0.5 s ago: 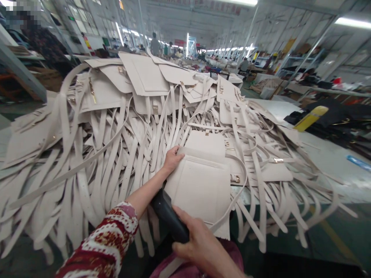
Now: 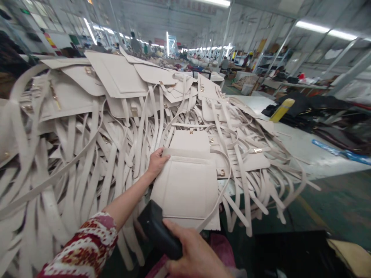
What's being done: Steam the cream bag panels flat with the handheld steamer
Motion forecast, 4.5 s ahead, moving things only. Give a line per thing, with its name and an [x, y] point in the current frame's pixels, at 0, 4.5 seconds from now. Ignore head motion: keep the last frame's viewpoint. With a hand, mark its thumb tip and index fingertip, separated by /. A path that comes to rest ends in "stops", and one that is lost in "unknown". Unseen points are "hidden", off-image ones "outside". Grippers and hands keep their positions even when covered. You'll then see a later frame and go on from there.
cream bag panel with pocket and straps: [187, 179] [171, 79]
cream bag panel with zipper and straps: [221, 158] [206, 163]
left hand: [171, 157]/[170, 151] [186, 149]/[188, 143]

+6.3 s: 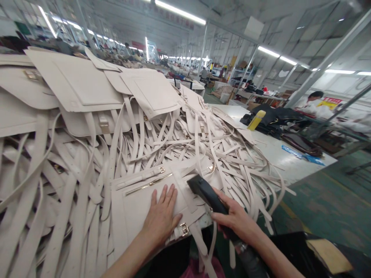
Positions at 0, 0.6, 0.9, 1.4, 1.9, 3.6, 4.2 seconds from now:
black handheld steamer with hose: [209, 197] [211, 223] [199, 192] [205, 219] [196, 194] [147, 184] [193, 243]
left hand: [178, 214]/[178, 191] [178, 216]/[178, 193] [178, 216]/[177, 191] [178, 220]/[178, 193] [177, 227]/[177, 195] [167, 230]/[168, 203] [166, 211]/[170, 192]
right hand: [216, 219]/[210, 189] [223, 246]/[206, 210] [207, 209]/[197, 189] [225, 250]/[203, 214] [205, 213]/[194, 188] [152, 204]/[152, 176] outside/[193, 231]

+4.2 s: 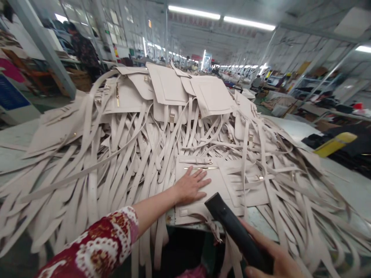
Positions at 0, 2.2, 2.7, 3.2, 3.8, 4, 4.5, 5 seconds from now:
black handheld steamer with hose: [235, 229] hidden hidden [286, 267] [257, 204] [261, 205] [219, 171] [225, 166]
cream bag panel with zipper and straps: [212, 188] [210, 183] [228, 138] [201, 177] [198, 178] [199, 186] [192, 193] [193, 195]
left hand: [207, 194]/[212, 180] [208, 162]/[207, 157] [232, 147]/[234, 147] [200, 210]/[214, 204] [200, 213]/[214, 207] [200, 224]/[216, 220] [204, 233]/[214, 228] [207, 230]/[211, 229]

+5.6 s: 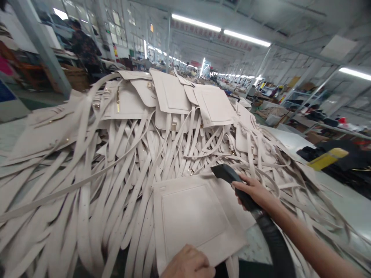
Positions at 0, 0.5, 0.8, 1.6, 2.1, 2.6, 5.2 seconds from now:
black handheld steamer with hose: [234, 181] [172, 211] [180, 185] [201, 224] outside outside hidden
cream bag panel with zipper and straps: [198, 216] [209, 215] [209, 215] [209, 215] [209, 215] [209, 215] [280, 107]
left hand: [209, 275]/[209, 271] [174, 273]/[186, 257] [175, 269]/[185, 258] [175, 225]/[187, 225] [175, 222]/[184, 226] [177, 223]/[185, 225] [299, 83]/[289, 75]
right hand: [232, 184]/[230, 178] [176, 222]/[167, 205] [178, 196]/[179, 176] [209, 246]/[205, 214] outside outside unknown

